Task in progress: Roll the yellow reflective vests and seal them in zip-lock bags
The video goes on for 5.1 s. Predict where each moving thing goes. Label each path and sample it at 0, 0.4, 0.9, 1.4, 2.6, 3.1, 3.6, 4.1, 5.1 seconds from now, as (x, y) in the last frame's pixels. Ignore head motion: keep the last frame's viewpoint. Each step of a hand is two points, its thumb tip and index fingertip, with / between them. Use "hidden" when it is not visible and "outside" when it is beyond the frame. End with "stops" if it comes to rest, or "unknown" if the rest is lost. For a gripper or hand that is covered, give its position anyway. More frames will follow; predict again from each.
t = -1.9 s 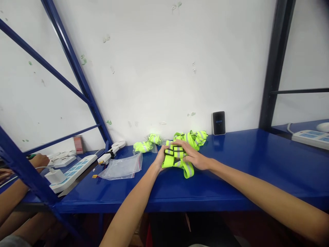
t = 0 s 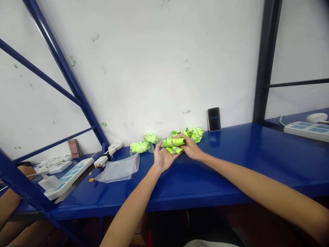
yellow reflective vest: (173, 145) (173, 149) (172, 150) (176, 143) (178, 150) (176, 152) (175, 147) stops
clear zip-lock bag: (119, 169) (119, 169) (119, 169) (119, 169) (119, 169) (126, 166) (150, 148) (155, 151) (156, 156)
left hand: (164, 141)/(174, 140) (168, 144)/(173, 144) (168, 145)/(175, 145) (174, 147)/(175, 144) (163, 148)/(163, 144) (136, 173)/(136, 157) (160, 160)/(160, 139) (168, 159)/(164, 139) (179, 158)/(175, 143)
right hand: (182, 148)/(173, 139) (176, 161)/(168, 143) (175, 158)/(167, 152) (178, 141)/(180, 138) (176, 144)/(176, 145) (174, 147)/(176, 148) (175, 142)/(177, 142) (175, 140)/(178, 141) (179, 145)/(179, 144)

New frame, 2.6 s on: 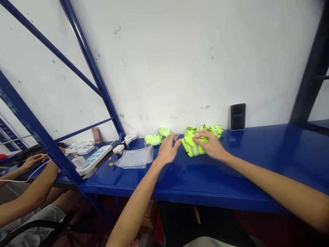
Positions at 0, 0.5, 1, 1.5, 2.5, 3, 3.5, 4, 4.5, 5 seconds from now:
yellow reflective vest: (193, 145) (191, 147) (191, 142) (192, 140) (192, 141) (189, 143) (187, 145) (167, 150) (179, 160) (177, 159)
clear zip-lock bag: (135, 158) (141, 154) (166, 140) (170, 143) (171, 149) (171, 146) (170, 148) (173, 150) (183, 159) (181, 158)
left hand: (179, 141)/(178, 137) (150, 163)/(150, 147) (174, 153)/(175, 132) (182, 153)/(180, 133) (194, 153)/(191, 137) (193, 155)/(189, 134) (189, 154)/(185, 134) (195, 158)/(200, 138) (186, 141)/(185, 149) (186, 138)/(179, 145)
right hand: (193, 139)/(192, 139) (189, 142)/(192, 143) (192, 136)/(194, 136) (192, 135)/(194, 135) (194, 140)/(194, 139) (192, 141)/(188, 136) (186, 146)/(191, 140) (193, 150)/(194, 152) (188, 150)/(192, 153) (188, 149)/(192, 149)

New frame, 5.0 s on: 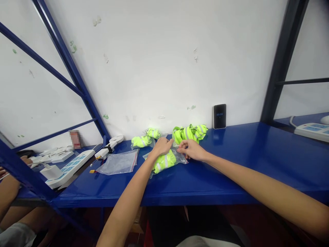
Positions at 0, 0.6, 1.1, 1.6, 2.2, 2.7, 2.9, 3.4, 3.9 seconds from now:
yellow reflective vest: (165, 161) (167, 155) (165, 156) (165, 155) (166, 156) (166, 158) (166, 158) (165, 156) (159, 150)
clear zip-lock bag: (168, 160) (170, 153) (168, 153) (167, 153) (168, 153) (169, 155) (169, 155) (168, 153) (161, 146)
left hand: (174, 139)/(167, 147) (175, 135)/(174, 140) (174, 135)/(174, 139) (172, 135)/(172, 138) (173, 137)/(174, 140) (176, 141)/(176, 142) (177, 141)/(177, 142) (173, 136)/(174, 140) (159, 129)/(161, 131)
right hand: (176, 150)/(180, 150) (177, 146)/(179, 145) (178, 144)/(179, 148) (177, 146)/(178, 147) (178, 146)/(179, 148) (177, 143)/(177, 144) (177, 143)/(176, 145) (175, 142)/(176, 145) (174, 144)/(177, 149)

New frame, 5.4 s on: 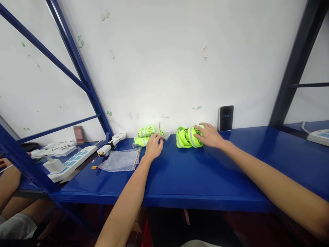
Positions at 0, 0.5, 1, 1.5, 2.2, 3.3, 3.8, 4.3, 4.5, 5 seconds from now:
yellow reflective vest with black buckle: (189, 137) (180, 143) (183, 153) (186, 156) (203, 168) (204, 220) (186, 180) (179, 180) (185, 178) (192, 174)
left hand: (162, 139)/(165, 139) (164, 136)/(165, 133) (168, 139)/(171, 143) (170, 139)/(173, 140) unknown
right hand: (195, 133)/(194, 128) (189, 152)/(181, 148) (192, 141)/(186, 139) (185, 143)/(176, 144) (213, 87)/(195, 86) (186, 144)/(182, 143) (189, 133)/(183, 136) (184, 138)/(185, 142) (192, 131)/(191, 132) (196, 126)/(196, 127)

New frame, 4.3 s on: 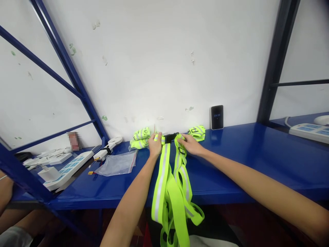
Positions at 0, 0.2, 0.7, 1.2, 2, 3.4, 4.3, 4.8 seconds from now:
yellow reflective vest with black buckle: (174, 180) (180, 177) (187, 172) (189, 175) (192, 174) (189, 176) (181, 180) (179, 179)
left hand: (161, 133)/(161, 138) (170, 136)/(166, 136) (168, 134)/(167, 134) (181, 145)/(179, 142) unknown
right hand: (178, 139)/(179, 142) (185, 132)/(184, 133) (189, 127)/(189, 127) (189, 128)/(187, 127) (186, 129)/(185, 124) (183, 131)/(182, 132) (176, 144)/(175, 137) (180, 139)/(174, 130)

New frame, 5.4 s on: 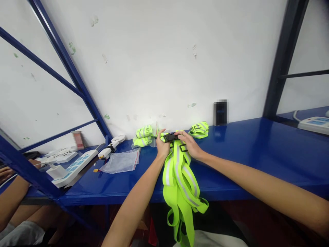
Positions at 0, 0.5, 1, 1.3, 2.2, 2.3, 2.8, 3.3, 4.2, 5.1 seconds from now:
yellow reflective vest with black buckle: (181, 177) (182, 175) (184, 175) (184, 169) (180, 152) (181, 153) (183, 151) (181, 147) (178, 146) (182, 132)
left hand: (172, 139)/(166, 130) (166, 132)/(171, 131) (174, 134)/(175, 134) (177, 138)/(175, 132) (174, 136)/(179, 133) (175, 136)/(181, 135) (175, 137)/(178, 135) (175, 140)/(173, 133) (168, 133)/(172, 131) (171, 144)/(170, 138)
right hand: (179, 137)/(176, 135) (181, 137)/(181, 127) (188, 137)/(185, 133) (185, 131)/(187, 121) (184, 138)/(183, 127) (184, 140)/(182, 129) (185, 139)/(180, 135) (180, 143)/(177, 139) (180, 141)/(179, 135) (189, 131)/(188, 118)

